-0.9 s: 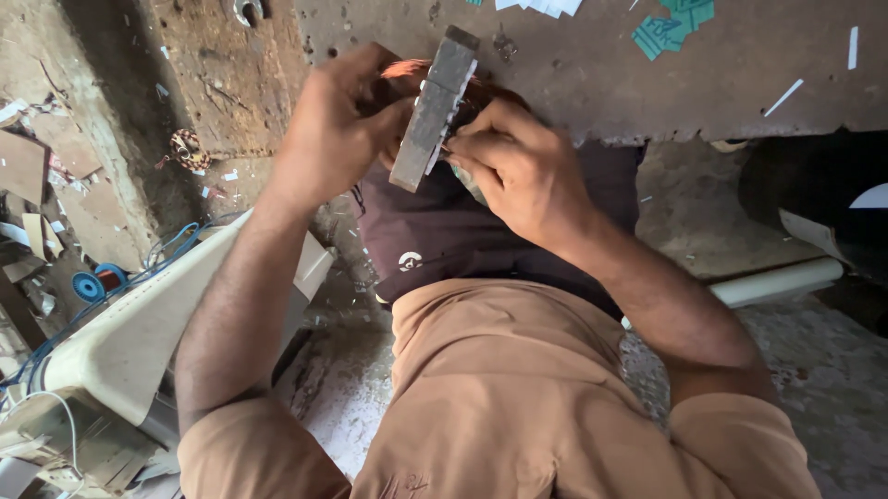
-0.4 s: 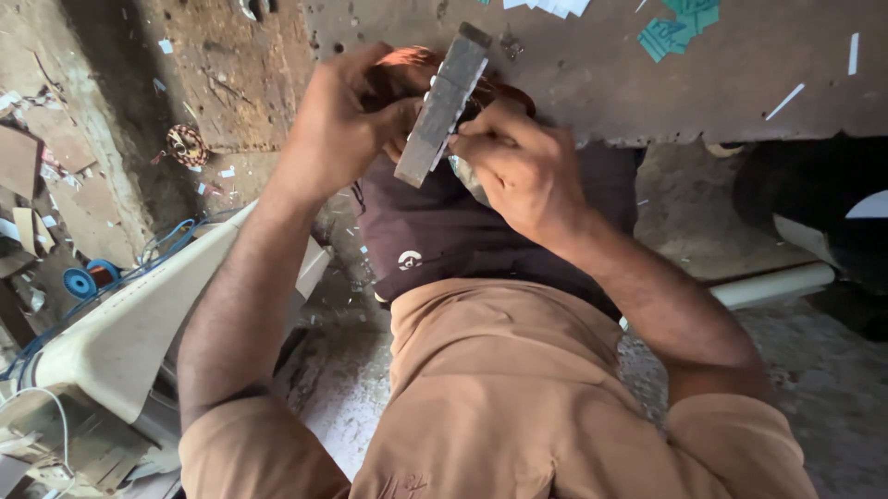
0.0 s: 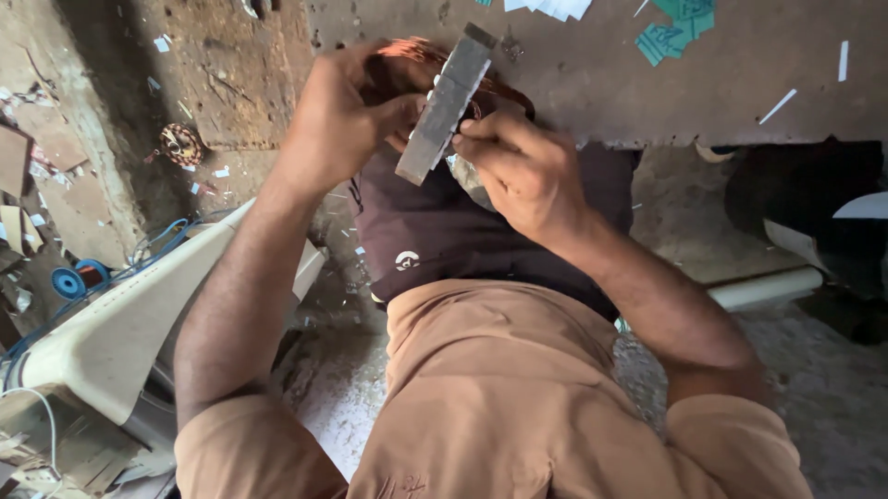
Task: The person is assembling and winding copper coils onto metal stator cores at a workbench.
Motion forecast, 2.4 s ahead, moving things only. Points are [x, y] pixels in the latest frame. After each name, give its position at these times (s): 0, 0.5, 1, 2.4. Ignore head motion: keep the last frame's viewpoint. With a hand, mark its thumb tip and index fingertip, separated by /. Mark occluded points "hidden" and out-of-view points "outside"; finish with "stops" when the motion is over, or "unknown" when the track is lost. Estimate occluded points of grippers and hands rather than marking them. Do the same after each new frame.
copper wire coil: [423, 54] [415, 48] [418, 59] [480, 108]
left hand: [425, 100]/[424, 70] [416, 92]/[428, 75] [412, 100]/[397, 60] [413, 93]/[424, 80]
right hand: [471, 153]/[460, 143] [473, 165]/[466, 129] [513, 120]/[525, 72] [512, 137]/[515, 115]

